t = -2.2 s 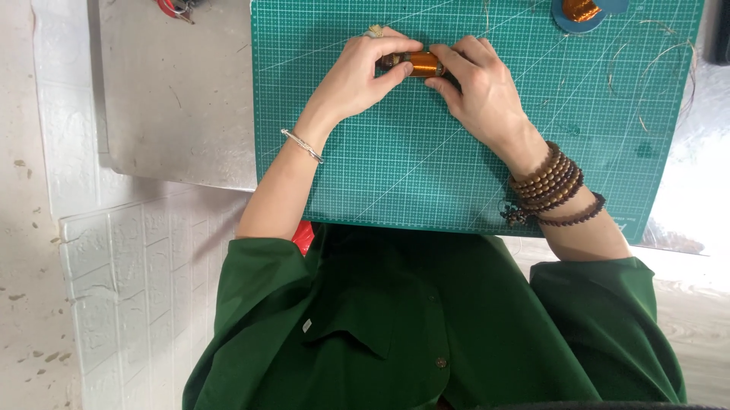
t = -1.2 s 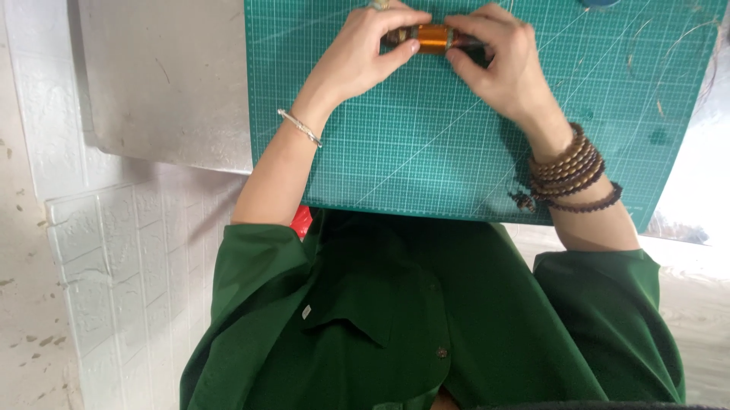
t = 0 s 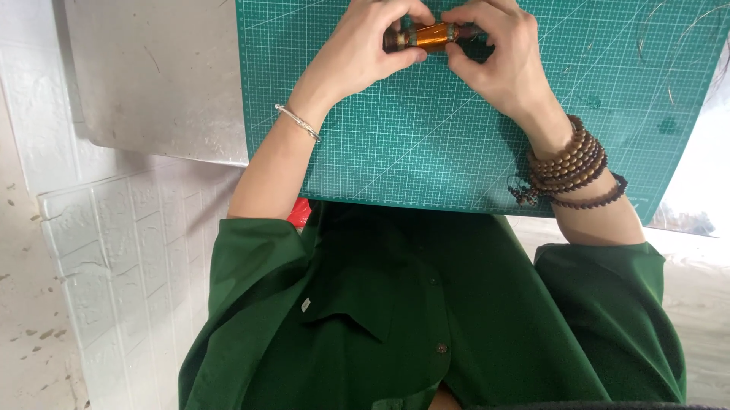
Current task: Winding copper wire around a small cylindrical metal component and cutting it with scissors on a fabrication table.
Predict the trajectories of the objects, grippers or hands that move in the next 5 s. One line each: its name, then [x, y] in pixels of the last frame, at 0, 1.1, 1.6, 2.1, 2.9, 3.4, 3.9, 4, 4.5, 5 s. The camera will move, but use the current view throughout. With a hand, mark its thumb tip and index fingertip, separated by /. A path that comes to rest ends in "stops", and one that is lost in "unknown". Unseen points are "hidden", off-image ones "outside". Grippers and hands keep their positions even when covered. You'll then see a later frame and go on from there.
copper-wound cylindrical motor rotor: [430, 36] [433, 44] [431, 45] [430, 46] [432, 47] [438, 50] [438, 53] [438, 52] [418, 56] [427, 54]
left hand: [427, 56]/[426, 29] [429, 66]/[428, 35] [429, 68]/[428, 39] [429, 70]/[427, 40] [444, 45]/[429, 52] [429, 30]/[397, 49] [413, 32]/[399, 55] [417, 31]/[403, 55] [422, 36]/[388, 59] [427, 48]/[398, 65]
right hand: [452, 42]/[444, 19] [460, 43]/[446, 27] [449, 47]/[449, 36] [453, 45]/[447, 37] [449, 52]/[443, 33] [449, 51]/[442, 37] [449, 50]/[443, 42] [449, 50]/[443, 45] [442, 53]/[439, 40] [439, 54]/[438, 42]

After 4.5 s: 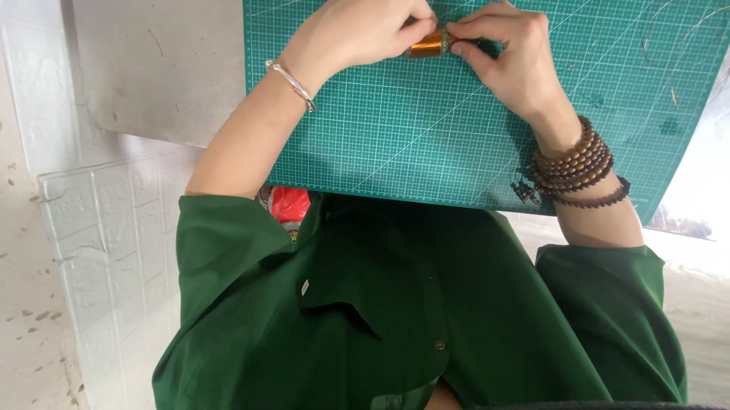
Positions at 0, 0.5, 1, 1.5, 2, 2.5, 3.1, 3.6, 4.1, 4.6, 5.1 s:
copper-wound cylindrical motor rotor: [427, 44] [436, 43] [442, 40] [440, 36] [434, 36] [430, 33] [426, 25] outside [411, 9] stops
left hand: [431, 24]/[396, 47] [436, 37]/[406, 53] [433, 36]/[404, 51] [437, 28]/[406, 47] [451, 32]/[443, 44] [434, 53]/[439, 12] [411, 48]/[419, 1] [399, 18]/outside [410, 27]/outside stops
right hand: [451, 42]/[448, 28] [449, 43]/[448, 30] [451, 40]/[448, 30] [454, 39]/[449, 25] [453, 39]/[451, 24] [459, 35]/[457, 20] [490, 25]/[498, 17] outside [458, 33]/outside [456, 24]/[465, 44] outside/[516, 21]

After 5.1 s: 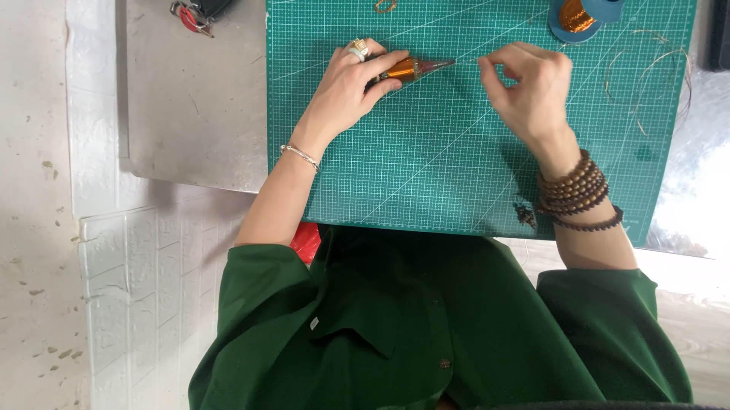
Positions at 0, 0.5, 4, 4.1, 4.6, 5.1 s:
copper-wound cylindrical motor rotor: [400, 69] [399, 65] hidden [339, 25] stops
thin copper wire strand: [468, 63] [507, 47] [412, 120] [419, 127] hidden hidden
right hand: [484, 55]/[487, 73] [551, 33]/[555, 54] [500, 265]/[494, 272] [513, 267]/[510, 278] [696, 280]/[686, 279] outside/[713, 277]

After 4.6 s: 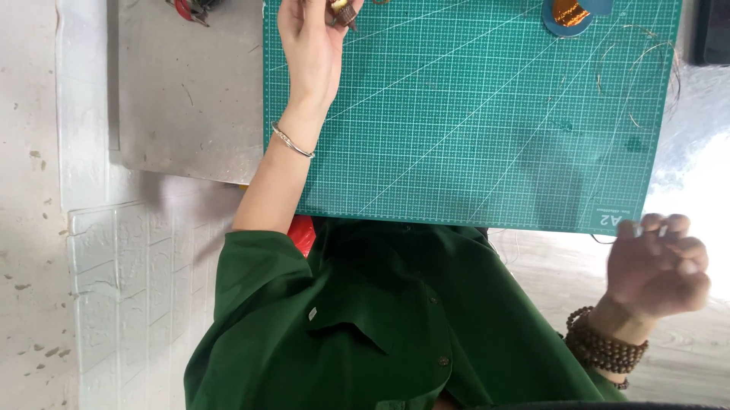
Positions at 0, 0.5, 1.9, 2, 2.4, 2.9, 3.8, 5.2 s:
copper-wound cylindrical motor rotor: [341, 7] [340, 13] [382, 30] [389, 38] [396, 44] [405, 44] [407, 44] [408, 31]
thin copper wire strand: hidden hidden [423, 112] [420, 120] [411, 122] [413, 133] [405, 139] [405, 128]
left hand: outside/[327, 4] outside [376, 15]/[376, 21] [386, 18]/[388, 28] [395, 28]/[395, 26] [402, 36]/[406, 21] [405, 36]/[411, 21] [407, 32]/outside
right hand: [681, 264]/[673, 262] [724, 245]/[698, 258] [415, 57]/[414, 71] [412, 61]/[411, 78] [414, 57]/[414, 68] [415, 57]/[414, 72] [417, 59]/[424, 71] [421, 54]/[426, 65]

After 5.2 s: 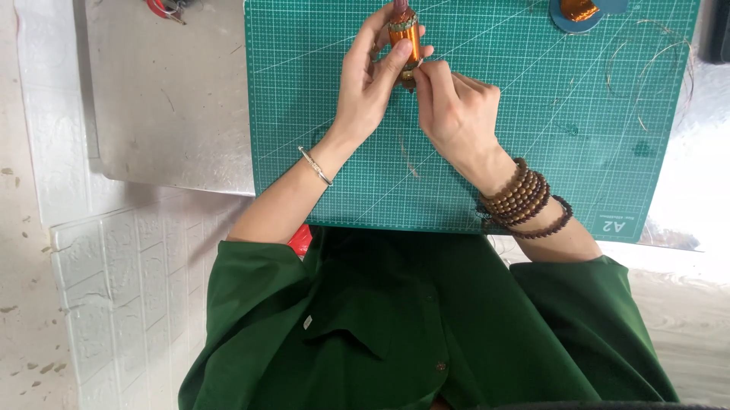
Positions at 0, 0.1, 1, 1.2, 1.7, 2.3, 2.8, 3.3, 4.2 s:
thin copper wire strand: [404, 146] [407, 148] [400, 144] [399, 142] [396, 145] [380, 147] [378, 138] [381, 140] [406, 168]
right hand: [421, 68]/[426, 79] [414, 71]/[425, 63] [416, 69]/[424, 77] [423, 74]/[428, 86] [419, 73]/[424, 77] [422, 69]/[426, 87] [422, 77]/[425, 90] [421, 79]/[427, 83] [426, 78]/[430, 91]

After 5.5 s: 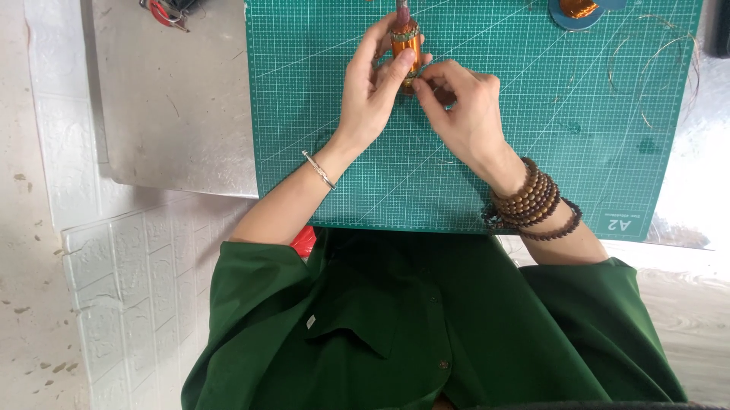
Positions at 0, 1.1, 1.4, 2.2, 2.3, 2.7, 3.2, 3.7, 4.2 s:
copper-wound cylindrical motor rotor: [407, 51] [407, 54] [411, 59] [408, 63] [408, 64] [413, 62] [414, 63] [415, 62] [414, 69]
left hand: [407, 54]/[405, 15] [411, 55]/[407, 17] [414, 58]/[414, 20] [403, 54]/[419, 26] [404, 56]/[420, 28] [410, 59]/[423, 29] [413, 59]/[427, 33] [414, 59]/[428, 33] [425, 71]/[432, 38]
right hand: [416, 81]/[421, 80] [423, 76]/[426, 76] [439, 60]/[431, 34] outside/[577, 36] unknown

